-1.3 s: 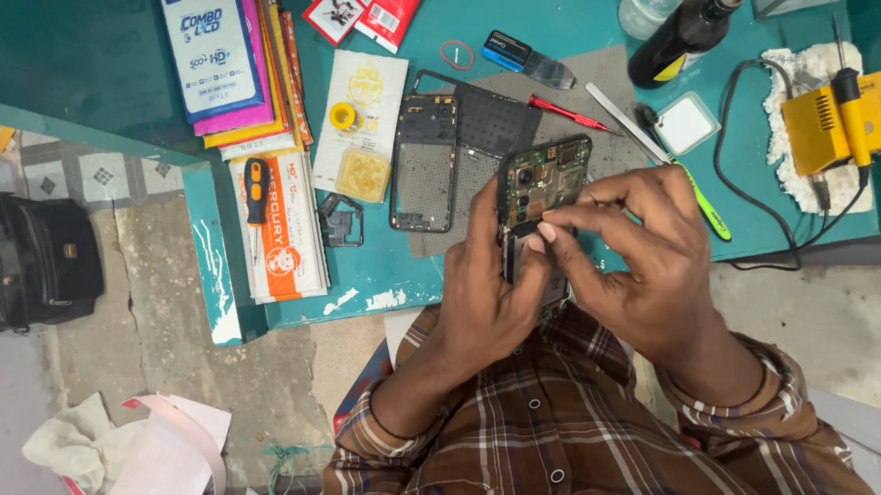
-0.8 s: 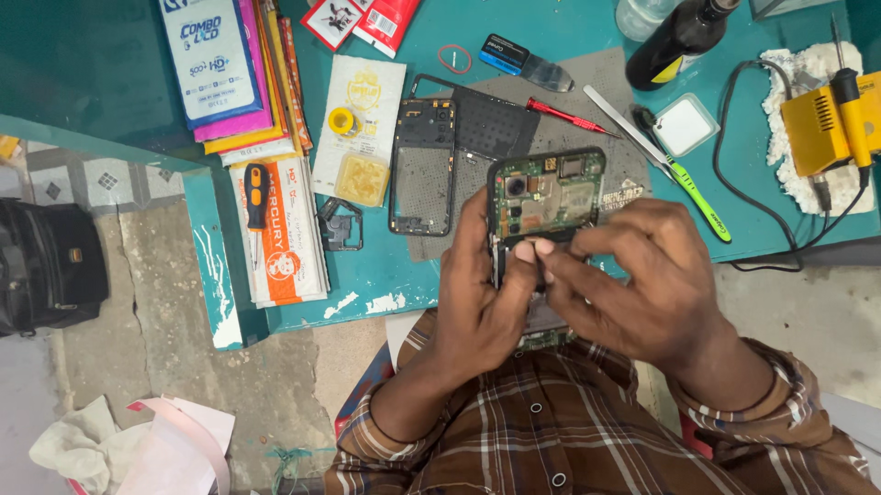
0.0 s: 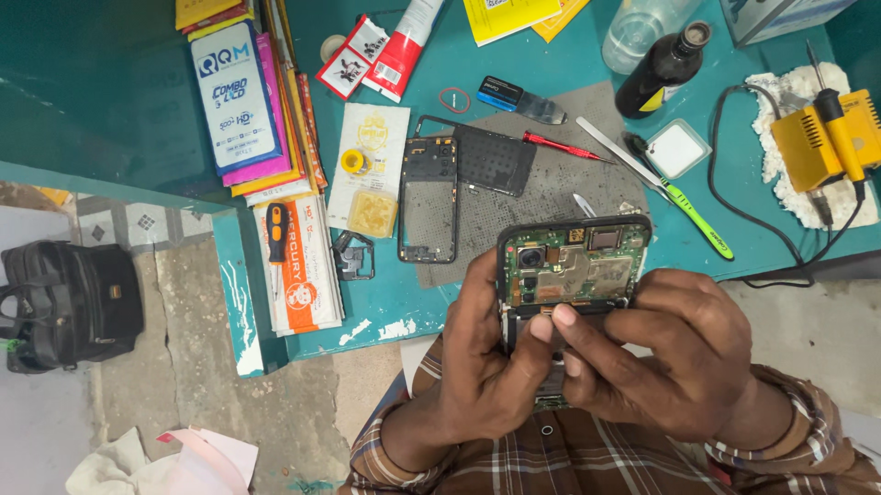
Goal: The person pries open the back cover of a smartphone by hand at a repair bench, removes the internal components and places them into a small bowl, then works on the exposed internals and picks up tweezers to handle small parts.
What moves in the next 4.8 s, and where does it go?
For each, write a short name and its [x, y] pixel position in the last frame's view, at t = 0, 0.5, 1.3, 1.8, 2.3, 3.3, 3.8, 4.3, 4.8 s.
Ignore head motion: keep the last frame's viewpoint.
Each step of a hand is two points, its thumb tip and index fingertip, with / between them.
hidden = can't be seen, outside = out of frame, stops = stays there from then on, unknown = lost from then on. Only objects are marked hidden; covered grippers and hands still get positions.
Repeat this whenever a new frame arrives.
opened smartphone with exposed circuit board: [564, 300] [558, 296] [474, 234] [479, 231] [475, 237] [528, 259] [526, 258] [470, 262] [460, 261]
flat phone battery with white label: [553, 368] [550, 366] [481, 249] [488, 244] [484, 246] [511, 215] [551, 204] [583, 195] [559, 193]
left hand: [539, 317]/[533, 246] [532, 306]/[522, 241] [408, 224]/[472, 192] [423, 220]/[485, 191] [424, 225]/[501, 211] [484, 232]/[545, 219] [521, 239]/[529, 222] [416, 247]/[477, 217] [399, 252]/[461, 218]
right hand: [572, 342]/[556, 313] [580, 354]/[576, 331] [571, 306]/[564, 284] [534, 295]/[519, 281] [525, 302]/[511, 288] [566, 203]/[552, 185] [509, 220]/[525, 181] [619, 193]/[616, 172] [579, 228]/[577, 219]

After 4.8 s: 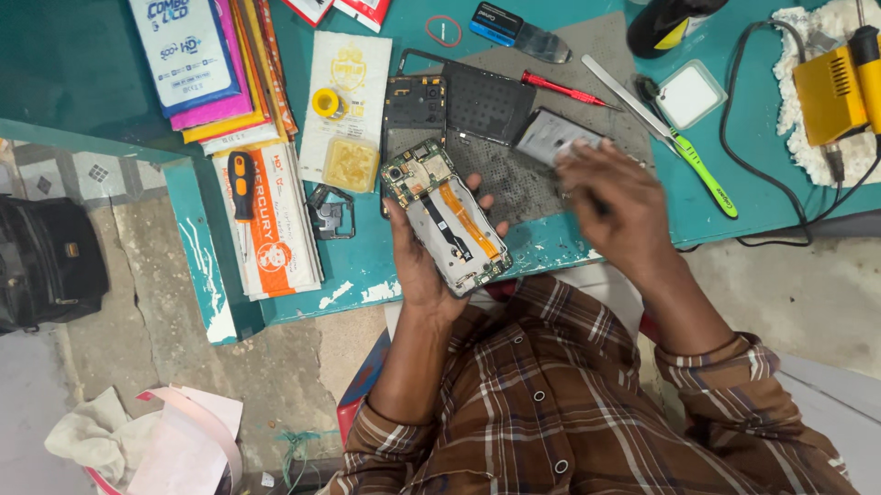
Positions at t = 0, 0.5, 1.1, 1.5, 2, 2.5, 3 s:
opened smartphone with exposed circuit board: [446, 217] [443, 217] [475, 208] [481, 218] [506, 234] [496, 238] [484, 248]
left hand: [380, 207]/[446, 170] [377, 206]/[445, 169] [398, 200]/[490, 153] [406, 209]/[507, 161] [471, 218]/[508, 196] [497, 234]/[500, 198] [487, 250]/[497, 194]
right hand: [573, 181]/[572, 172] [557, 191]/[563, 170] [625, 218]/[632, 254] [612, 224]/[626, 254] [516, 251]/[516, 227] [551, 264]/[551, 240] [661, 134]/[660, 119]

